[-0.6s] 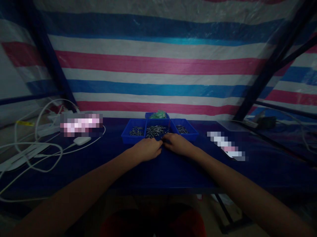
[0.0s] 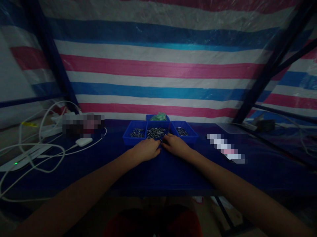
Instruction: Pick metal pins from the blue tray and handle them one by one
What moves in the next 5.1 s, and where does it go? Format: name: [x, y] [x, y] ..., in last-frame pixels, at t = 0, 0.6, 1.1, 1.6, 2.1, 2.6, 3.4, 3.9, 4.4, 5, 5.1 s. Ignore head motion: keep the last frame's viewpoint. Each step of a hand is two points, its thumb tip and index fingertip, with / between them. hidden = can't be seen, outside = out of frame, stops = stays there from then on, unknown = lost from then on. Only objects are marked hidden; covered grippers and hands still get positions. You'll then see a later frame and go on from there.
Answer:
right hand: [163, 144]/[163, 142] [164, 149]/[164, 149] [166, 147]/[166, 149] [167, 145]/[166, 148] [166, 145]/[165, 149] [167, 146]/[163, 147] [167, 148]/[167, 150] stops

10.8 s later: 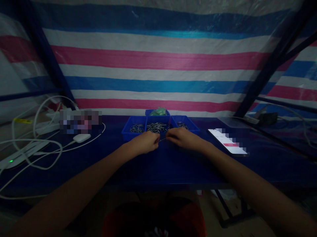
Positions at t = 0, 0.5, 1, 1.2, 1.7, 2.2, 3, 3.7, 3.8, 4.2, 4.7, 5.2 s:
thin metal pin: [163, 139] [162, 140] [163, 135] [166, 130] hidden hidden hidden hidden hidden hidden hidden hidden
left hand: [156, 144]/[157, 144] [158, 141]/[157, 142] [159, 133]/[157, 138] [159, 135]/[156, 139] [156, 140]/[154, 140] [151, 142]/[151, 144] [155, 141]/[150, 144] [159, 144]/[161, 145] [159, 144]/[163, 145] [160, 142]/[162, 142] [161, 141]/[159, 141] [164, 141]/[163, 142]
right hand: [168, 139]/[167, 141] [169, 143]/[168, 144] [170, 137]/[168, 139] [173, 130]/[171, 132] [178, 126]/[176, 126] [170, 137]/[166, 138] [169, 141]/[166, 142] [168, 145]/[167, 145] [168, 145]/[167, 145] [167, 145]/[164, 145] stops

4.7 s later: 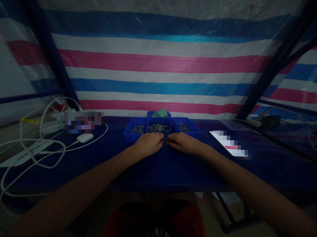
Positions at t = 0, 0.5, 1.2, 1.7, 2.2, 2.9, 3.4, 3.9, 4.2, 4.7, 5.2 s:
left hand: [162, 142]/[161, 143] [165, 143]/[165, 143] [166, 145]/[166, 140] [164, 143]/[163, 143] [166, 143]/[168, 142] [163, 145]/[161, 145] [166, 141]/[164, 141] [167, 142]/[166, 141] [163, 142]/[162, 142] [163, 143]/[162, 141] [167, 144]/[168, 143]

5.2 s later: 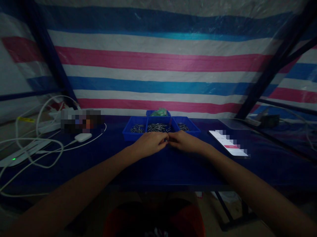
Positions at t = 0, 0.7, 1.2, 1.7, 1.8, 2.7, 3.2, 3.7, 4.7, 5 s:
left hand: [166, 143]/[167, 142] [161, 141]/[160, 140] [142, 123]/[140, 122] [156, 139]/[155, 141] [157, 143]/[155, 144] [157, 147]/[155, 147] [158, 144]/[155, 142] stops
right hand: [169, 143]/[169, 144] [167, 141]/[162, 135] [161, 143]/[158, 135] [159, 145]/[154, 140] [159, 144]/[155, 140] [164, 143]/[161, 142] [164, 141]/[161, 141] [165, 141]/[161, 141] [163, 145]/[162, 142] [165, 144]/[163, 142]

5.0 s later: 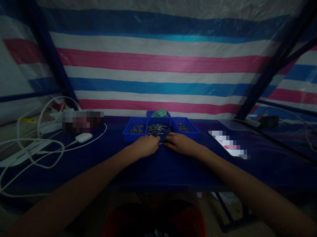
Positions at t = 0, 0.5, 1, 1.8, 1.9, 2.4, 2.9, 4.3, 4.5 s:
left hand: [159, 144]/[157, 144] [161, 144]/[159, 144] [161, 144]/[159, 144] [164, 145]/[164, 143] [163, 144]/[163, 142] [163, 144]/[161, 143] [160, 143]/[159, 143] stops
right hand: [165, 145]/[163, 143] [168, 142]/[168, 145] [167, 144]/[168, 146] [167, 145]/[164, 145] [168, 145]/[164, 145] [168, 145]/[165, 146] [169, 143]/[169, 144] stops

